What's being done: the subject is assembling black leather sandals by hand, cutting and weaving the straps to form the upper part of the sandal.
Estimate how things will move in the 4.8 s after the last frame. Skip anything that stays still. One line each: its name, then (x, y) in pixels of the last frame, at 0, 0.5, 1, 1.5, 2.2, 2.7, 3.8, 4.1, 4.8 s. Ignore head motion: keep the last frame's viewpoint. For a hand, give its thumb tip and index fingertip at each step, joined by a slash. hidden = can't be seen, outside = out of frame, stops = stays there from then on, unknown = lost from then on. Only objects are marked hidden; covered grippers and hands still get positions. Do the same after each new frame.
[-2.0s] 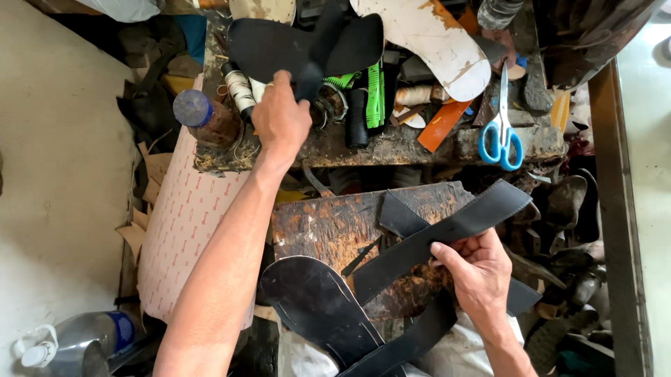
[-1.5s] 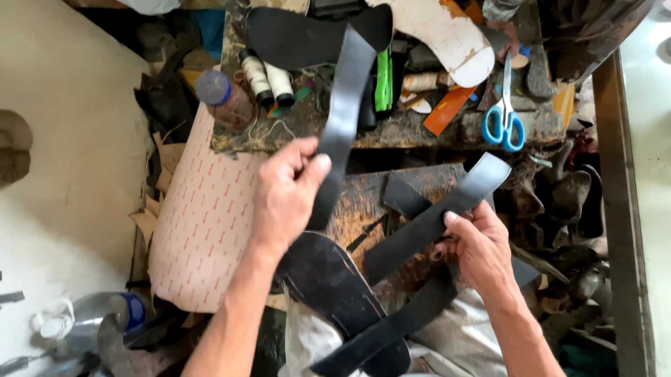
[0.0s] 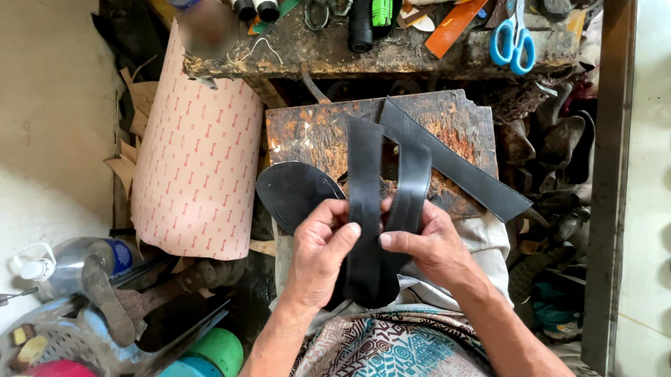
black leather strap: (407, 204) (417, 177) (396, 138) (348, 140) stops
black leather strap: (364, 209) (316, 205) (265, 211) (280, 212) (304, 211) (305, 201) (363, 211) (367, 202) (345, 219)
black leather strap: (383, 256) (383, 256) (383, 256) (383, 256) (376, 289) (450, 247) (452, 213) (461, 201) (450, 232)
left hand: (359, 227)/(363, 215) (313, 223)/(311, 206) (264, 231)/(258, 213) (283, 229)/(280, 219) (298, 225)/(300, 203) (303, 226)/(309, 206) (351, 237)/(358, 227) (352, 238)/(359, 218) (360, 247)/(350, 227)
right hand: (383, 241)/(383, 208) (412, 205)/(413, 159) (395, 144)/(376, 69) (391, 184)/(390, 171) (380, 290)/(382, 276) (463, 263)/(447, 237) (452, 209)/(449, 196) (452, 212)/(453, 192) (419, 272)/(424, 245)

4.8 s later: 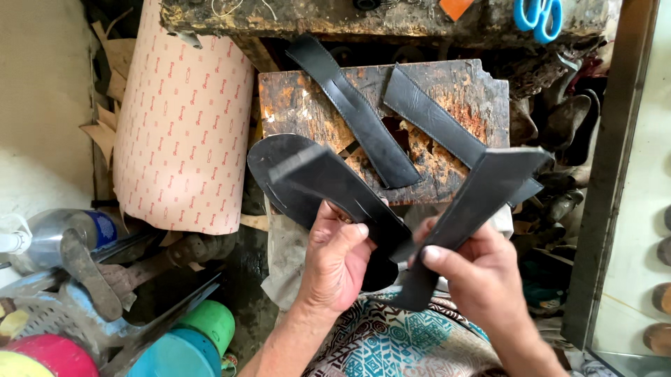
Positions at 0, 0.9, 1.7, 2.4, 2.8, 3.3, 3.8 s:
black leather strap: (351, 199) (367, 207) (374, 216) (350, 213) (359, 191) stops
black leather strap: (461, 215) (492, 180) (442, 191) (422, 206) (413, 210) (404, 198) (413, 201)
left hand: (363, 228)/(353, 207) (351, 212)/(369, 188) (363, 226)/(382, 203) (365, 242)/(371, 207) (320, 249)/(325, 210) (315, 238)/(327, 211) (328, 232)/(340, 221)
right hand: (427, 256)/(433, 227) (479, 205)/(473, 183) (419, 204)/(431, 200) (424, 221)/(424, 209) (431, 216)/(431, 206) (424, 221)/(423, 200) (429, 203)/(431, 215)

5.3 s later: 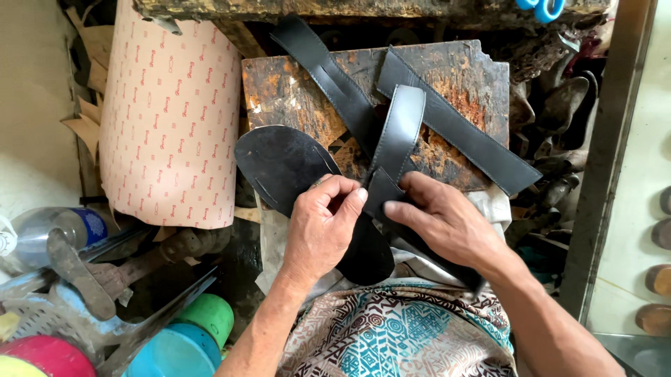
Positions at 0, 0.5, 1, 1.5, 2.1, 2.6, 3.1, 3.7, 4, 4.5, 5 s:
black leather strap: (414, 225) (405, 222) (407, 224) (409, 231) (416, 238) (416, 241) (422, 250) (426, 254) (422, 251) (421, 253) (416, 248)
black leather strap: (386, 168) (373, 183) (371, 183) (369, 199) (371, 205) (375, 211) (383, 218) (391, 226) (391, 225) (390, 224) (397, 221)
left hand: (363, 189)/(364, 197) (356, 186)/(358, 203) (362, 191)/(361, 192) (360, 189)/(358, 182) (364, 195)/(368, 184) (368, 204)/(367, 191) (375, 220)/(375, 207) (390, 224)/(390, 209) (380, 224)/(382, 204) (380, 224)/(384, 210) (387, 226)/(377, 225)
right hand: (387, 208)/(395, 206) (389, 208)/(395, 219) (383, 205)/(393, 207) (392, 215)/(399, 218) (403, 224)/(404, 224) (394, 216)/(392, 217) (398, 231)/(397, 240) (392, 228)/(393, 235) (399, 216)/(401, 219) (399, 220)/(401, 225) (403, 233)/(402, 229)

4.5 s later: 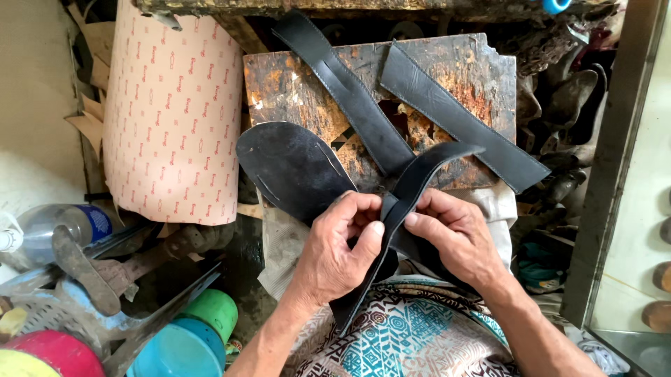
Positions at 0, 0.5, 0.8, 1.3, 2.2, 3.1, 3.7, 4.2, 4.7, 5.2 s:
black leather strap: (425, 251) (419, 247) (415, 239) (412, 233) (435, 218) (411, 240) (405, 214) (400, 150) (391, 165) (372, 175)
black leather strap: (393, 222) (400, 219) (405, 216) (408, 208) (399, 208) (390, 215) (411, 210) (395, 190) (383, 178) (370, 175)
left hand: (382, 222)/(386, 208) (390, 224)/(380, 223) (384, 223)/(373, 229) (384, 224)/(383, 221) (377, 214)/(371, 215) (373, 204)/(367, 210) (350, 162)/(348, 162) (398, 256)/(370, 216) (352, 222)/(358, 220) (335, 211)/(341, 204)
right hand: (402, 218)/(404, 223) (406, 231)/(405, 227) (418, 205)/(416, 218) (419, 206)/(414, 206) (383, 252)/(401, 272) (430, 239)/(431, 227) (437, 189)/(438, 193) (450, 175)/(458, 195) (456, 186)/(425, 189) (460, 219)/(452, 213)

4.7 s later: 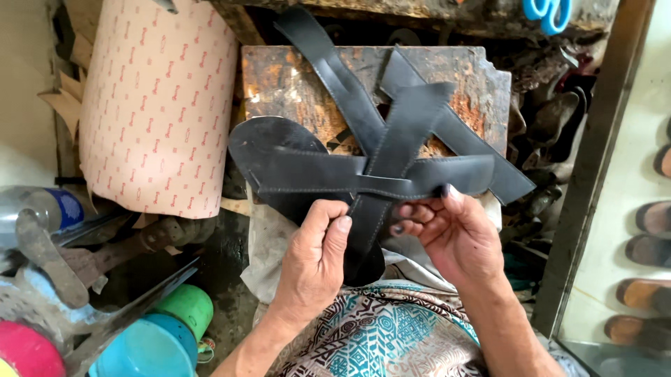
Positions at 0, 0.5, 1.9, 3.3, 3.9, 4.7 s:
black leather strap: (388, 168) (369, 176) (403, 168) (348, 117) (330, 143) (319, 156)
black leather strap: (377, 180) (364, 177) (371, 169) (313, 126) (321, 152) (321, 154)
black leather strap: (456, 130) (456, 130) (456, 130) (456, 130) (454, 122) (470, 121)
left hand: (345, 222)/(351, 221) (328, 210)/(335, 204) (359, 246)/(336, 200) (305, 204)/(270, 164) (324, 166)/(298, 146) (308, 55)/(333, 43)
right hand: (449, 192)/(418, 194) (451, 226)/(444, 219) (441, 236)/(466, 178) (379, 212)/(394, 150) (445, 149)/(472, 108) (464, 140)/(487, 136)

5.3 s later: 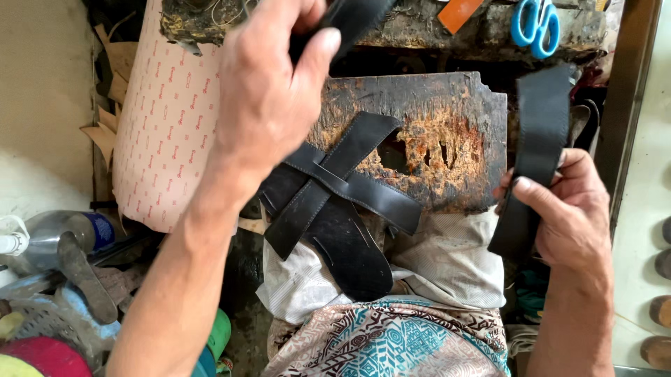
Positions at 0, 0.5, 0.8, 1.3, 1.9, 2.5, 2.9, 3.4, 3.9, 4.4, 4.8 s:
black leather strap: (341, 21) (336, 180) (369, 210) (394, 217) (409, 230) (386, 255) (362, 234) (303, 229) (269, 234) (238, 239) (235, 240)
black leather strap: (537, 162) (476, 209) (436, 207) (442, 213) (497, 218) (516, 249) (448, 228) (430, 234) (433, 243) (427, 242) (411, 249)
left hand: (328, 35)/(315, 41) (340, 226)/(334, 212) (374, 250)/(371, 239) (373, 258)/(383, 248) (345, 262)/(340, 237) (377, 248)/(384, 214) (373, 255)/(395, 218) (324, 244)/(331, 228) (286, 238)/(307, 219) (269, 235)/(287, 214) (272, 236)/(291, 213)
right hand: (519, 184)/(549, 166) (454, 233)/(450, 212) (407, 252)/(405, 218) (412, 245)/(412, 235) (478, 210)/(490, 187) (483, 289)/(498, 270) (424, 273)/(428, 258) (410, 268)/(409, 239) (429, 262)/(423, 239) (431, 255)/(421, 240) (426, 274)/(413, 263)

